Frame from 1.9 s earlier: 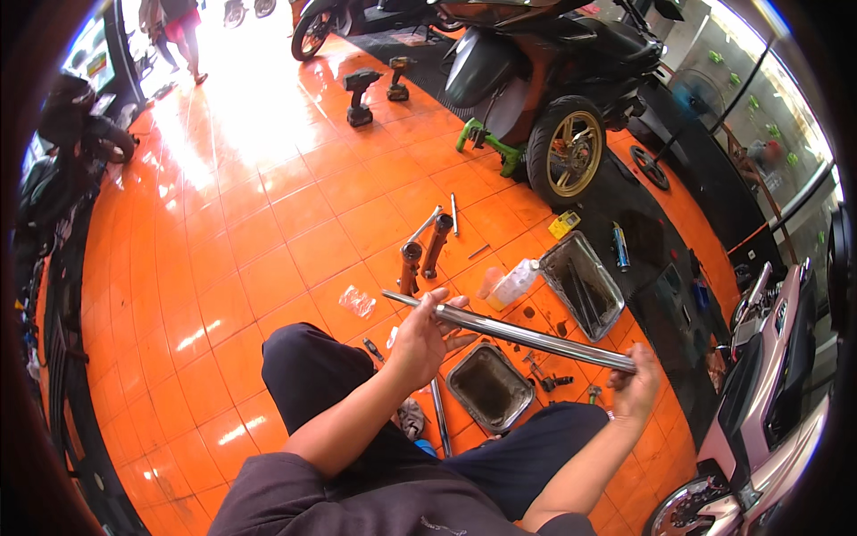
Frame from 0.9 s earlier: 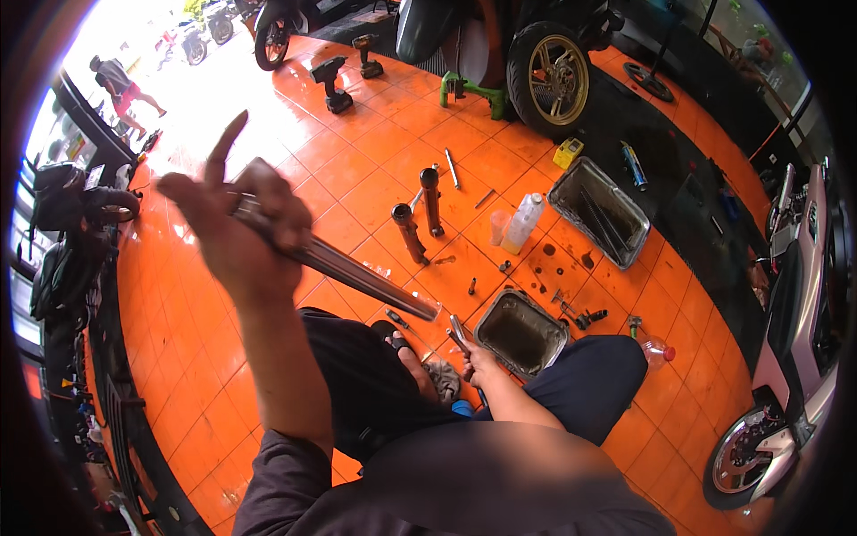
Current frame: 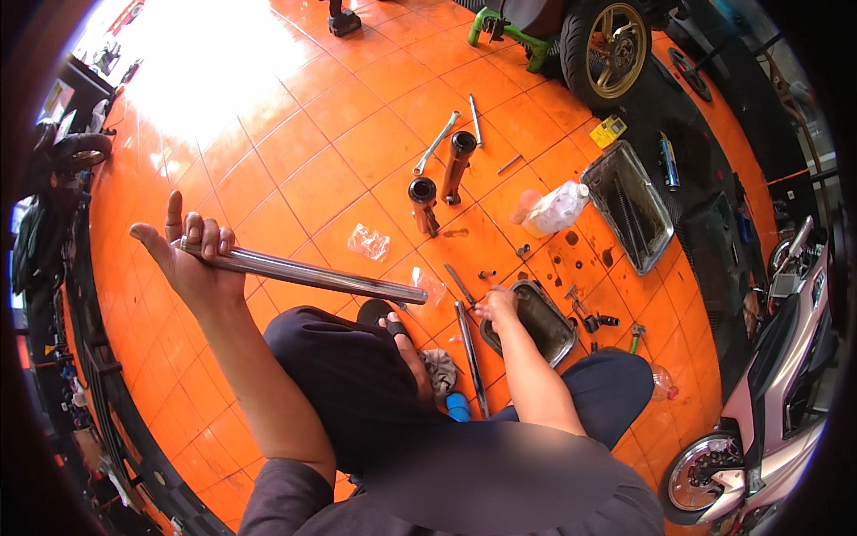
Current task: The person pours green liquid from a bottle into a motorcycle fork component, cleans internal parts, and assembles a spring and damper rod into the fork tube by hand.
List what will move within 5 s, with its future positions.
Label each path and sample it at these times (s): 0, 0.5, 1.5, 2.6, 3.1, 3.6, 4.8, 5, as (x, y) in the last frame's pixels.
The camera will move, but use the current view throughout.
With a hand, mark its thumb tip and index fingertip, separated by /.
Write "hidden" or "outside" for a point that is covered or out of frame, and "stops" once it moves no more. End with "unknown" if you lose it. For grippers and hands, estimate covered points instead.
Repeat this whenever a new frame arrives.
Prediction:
chrome fork inner tube: (305, 275) (332, 283) (527, 293) (570, 314) (562, 314) (561, 345) (710, 437) (661, 394)
damper rod with small spring: hidden (517, 275) (700, 454) (658, 395) (651, 386) hidden hidden hidden
left hand: (134, 234)/(181, 192) (141, 233)/(180, 200) (409, 226)/(428, 235) (522, 303)/(537, 310) (518, 305)/(535, 310) (504, 298)/(510, 305) (520, 286)/(537, 299) (495, 270)/(506, 275)
right hand: (486, 290)/(493, 281) (511, 262)/(507, 273) (706, 475)/(715, 461) (651, 411)/(654, 374) (642, 405)/(649, 372) (609, 438)/(620, 413) unknown

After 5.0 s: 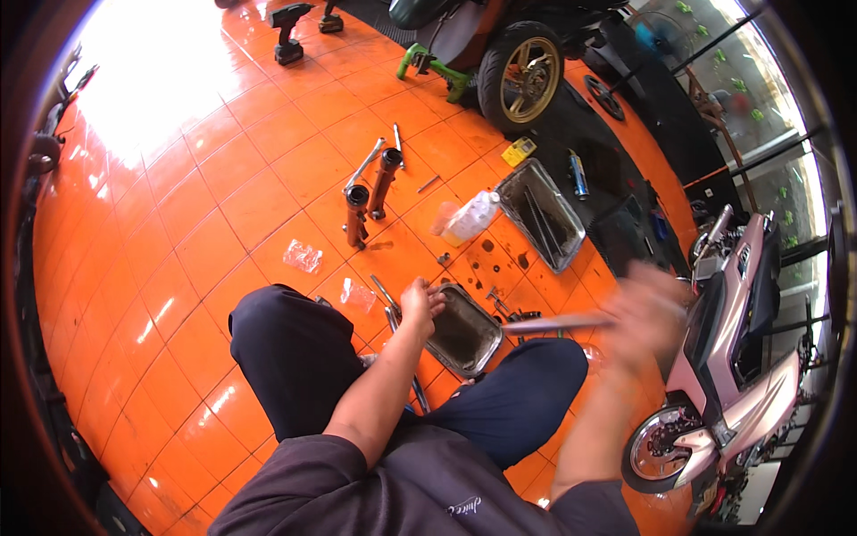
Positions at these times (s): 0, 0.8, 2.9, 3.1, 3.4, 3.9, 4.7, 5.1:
chrome fork inner tube: (583, 322) hidden (429, 226) (418, 290) (488, 313) (553, 326) (576, 361) (612, 348)
damper rod with small spring: hidden hidden hidden (324, 303) (369, 316) (448, 335) (467, 380) (479, 410)
stained grey rag: (380, 371) (380, 371) (380, 371) (380, 371) (380, 371) (374, 393) (503, 398) (396, 385)
left hand: (421, 275)/(431, 279) (441, 291)/(443, 294) (445, 261)/(419, 277) (414, 298)/(403, 289) (399, 343)/(389, 332) (369, 387)/(365, 376) (496, 411)/(495, 382) (399, 374)/(381, 343)

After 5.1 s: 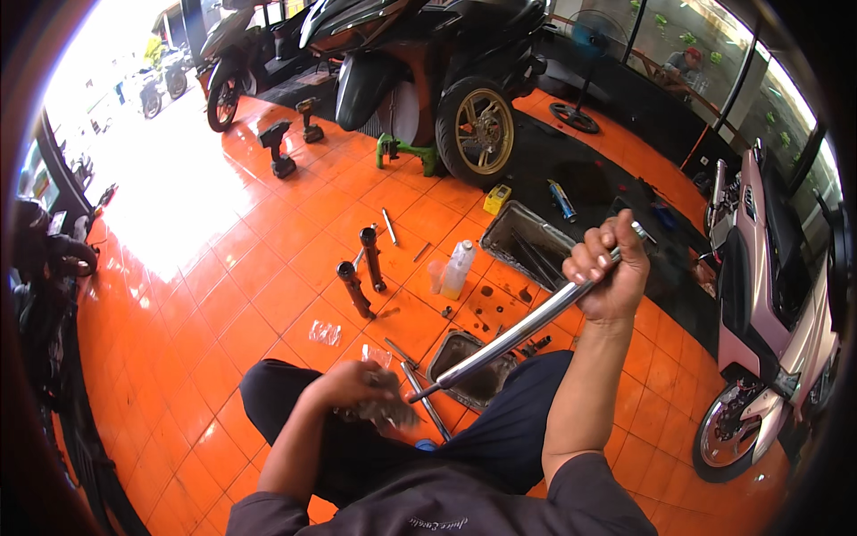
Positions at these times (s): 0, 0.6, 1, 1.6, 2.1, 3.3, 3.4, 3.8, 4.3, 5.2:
chrome fork inner tube: (540, 318) (534, 330) (466, 321) (341, 315) (404, 212) (367, 248) (362, 202) (327, 165) (327, 178) (338, 199)
damper rod with small spring: (423, 393) hidden hidden hidden hidden (343, 343) (323, 300) (293, 251) hidden hidden
stained grey rag: (384, 402) (472, 374) (458, 370) (288, 216) (428, 309) (243, 228) (238, 253) (368, 324) (379, 374) (379, 374)
left hand: (392, 397)/(378, 377) (478, 406)/(480, 367) (480, 355)/(470, 335) (234, 193)/(256, 176) (429, 344)/(402, 284) (251, 211)/(261, 210) (253, 230)/(259, 230) (358, 346)/(342, 344) (366, 282)/(345, 267) (364, 274)/(356, 269)
right hand: (633, 213)/(615, 243) (617, 222)/(593, 251) (461, 330)/(474, 293) (411, 416)/(418, 410) (411, 330)/(418, 316) (326, 262)/(344, 270) (319, 210)/(337, 227) (306, 144)/(320, 160) (304, 169)/(318, 181) (315, 195)/(326, 205)

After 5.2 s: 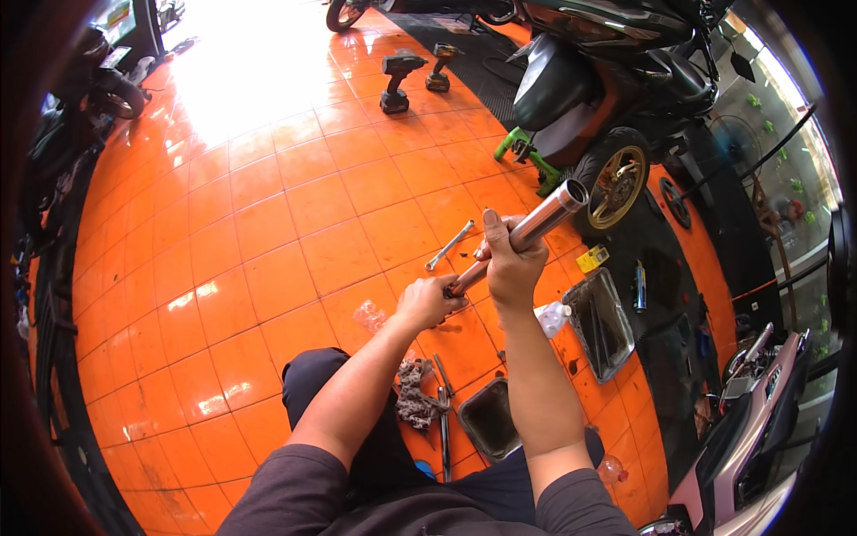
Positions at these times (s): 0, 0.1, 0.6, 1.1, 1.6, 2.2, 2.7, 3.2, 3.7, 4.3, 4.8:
chrome fork inner tube: (516, 240) (519, 239) (506, 245) (512, 239) (500, 253) (496, 256) (486, 262) (471, 271) (473, 272) (481, 273) (487, 280)
chrome fork inner tube: (445, 434) (445, 434) (445, 434) (445, 434) (445, 434) (445, 434) (445, 434) (445, 434) (445, 434) (440, 436) (454, 418)
left hand: (466, 303)/(456, 289) (466, 302)/(457, 288) (465, 305)/(457, 290) (464, 303)/(458, 287) (465, 305)/(456, 291) (467, 302)/(459, 285) (469, 304)/(464, 283) (467, 300)/(459, 288) (475, 295)/(464, 280) (479, 311)/(456, 268) (464, 320)/(438, 255)
right hand: (490, 215)/(495, 234) (494, 212)/(497, 233) (476, 223)/(486, 240) (481, 220)/(489, 235) (467, 239)/(473, 256) (467, 243)/(471, 258) (501, 220)/(494, 229) (476, 236)/(470, 252) (527, 307)/(524, 298) (436, 449)/(443, 445) (464, 432)/(464, 425)

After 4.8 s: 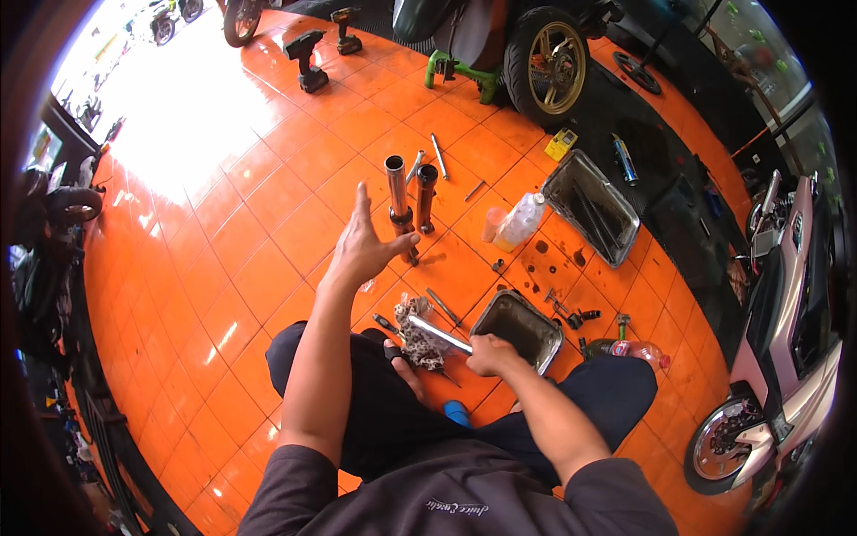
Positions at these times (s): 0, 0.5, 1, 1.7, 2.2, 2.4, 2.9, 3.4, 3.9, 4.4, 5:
chrome fork inner tube: (462, 347) (481, 271) (380, 281) (520, 309) (510, 338) (495, 336) (487, 323) (512, 323) (649, 347) (688, 312) (616, 341)
damper rod with small spring: (445, 308) (445, 308) (441, 309) (642, 309) (582, 345) (537, 334) hidden hidden hidden hidden hidden
left hand: (412, 241)/(364, 189) (452, 319)/(439, 321) (428, 298)/(414, 307) (536, 316)/(517, 310) (521, 337)/(505, 327) (511, 336)/(499, 325) (497, 330)/(504, 305) (504, 340)/(503, 319) (495, 342)/(491, 301) (482, 317)/(478, 279) (494, 332)/(493, 297)
right hand: (475, 358)/(475, 351) (521, 254)/(524, 247) (446, 328)/(449, 319) (685, 327)/(672, 308) (593, 370)/(592, 338) (536, 355)/(533, 324) (514, 338)/(512, 302) (479, 310)/(498, 304) (793, 339)/(749, 338) unknown

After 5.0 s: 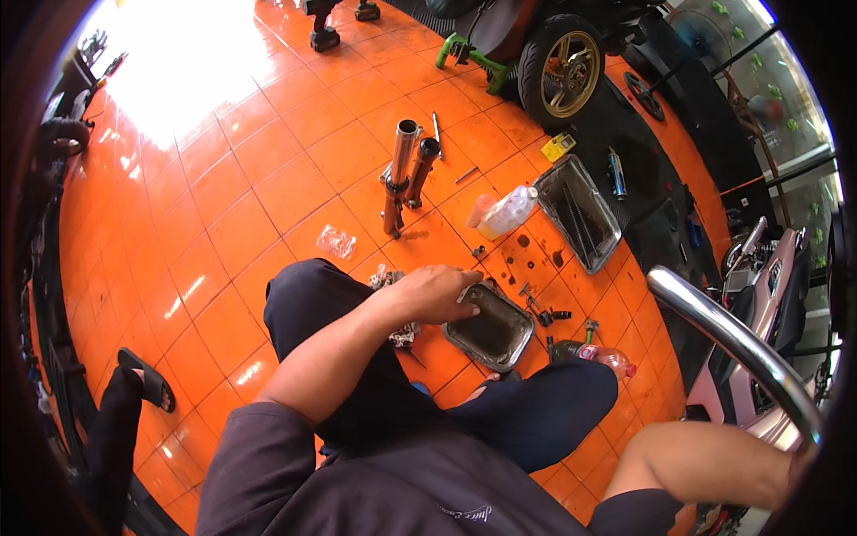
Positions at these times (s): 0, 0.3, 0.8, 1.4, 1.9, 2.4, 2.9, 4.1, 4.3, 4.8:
chrome fork inner tube: (602, 324) (574, 329) (605, 322) (608, 354) (599, 363) (604, 375) (591, 365) (569, 338) (596, 309) (622, 332)
left hand: (473, 313)/(474, 279) (451, 304)/(449, 275) (479, 288)/(482, 265) (521, 377)/(552, 349) (538, 395)/(579, 354) (545, 409)/(589, 365) (539, 396)/(580, 353) (500, 380)/(493, 410) (528, 319)/(539, 359) (570, 349)/(587, 372)

